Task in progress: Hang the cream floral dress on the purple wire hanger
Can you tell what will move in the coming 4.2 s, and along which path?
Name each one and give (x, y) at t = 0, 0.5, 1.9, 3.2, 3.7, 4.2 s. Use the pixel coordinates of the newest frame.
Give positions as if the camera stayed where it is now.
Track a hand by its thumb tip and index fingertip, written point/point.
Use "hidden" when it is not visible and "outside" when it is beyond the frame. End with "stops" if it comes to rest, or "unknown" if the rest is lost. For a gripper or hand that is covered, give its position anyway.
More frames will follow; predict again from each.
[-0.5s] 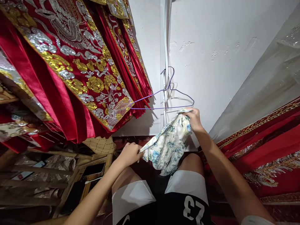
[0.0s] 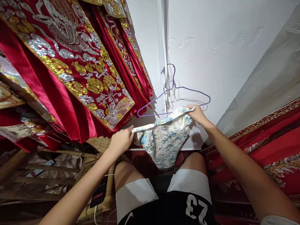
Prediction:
cream floral dress: (164, 137) (162, 138) (170, 125) hidden (158, 132) (153, 133)
purple wire hanger: (174, 97) (173, 101) (169, 93) hidden (167, 99) (167, 99)
left hand: (133, 131)/(134, 128) (144, 104)/(147, 104) (146, 98)/(143, 102) unknown
right hand: (185, 111)/(187, 114) (186, 126)/(180, 118) (215, 98)/(208, 102) (196, 148)/(187, 149) (166, 150)/(166, 154) (161, 151)/(163, 155)

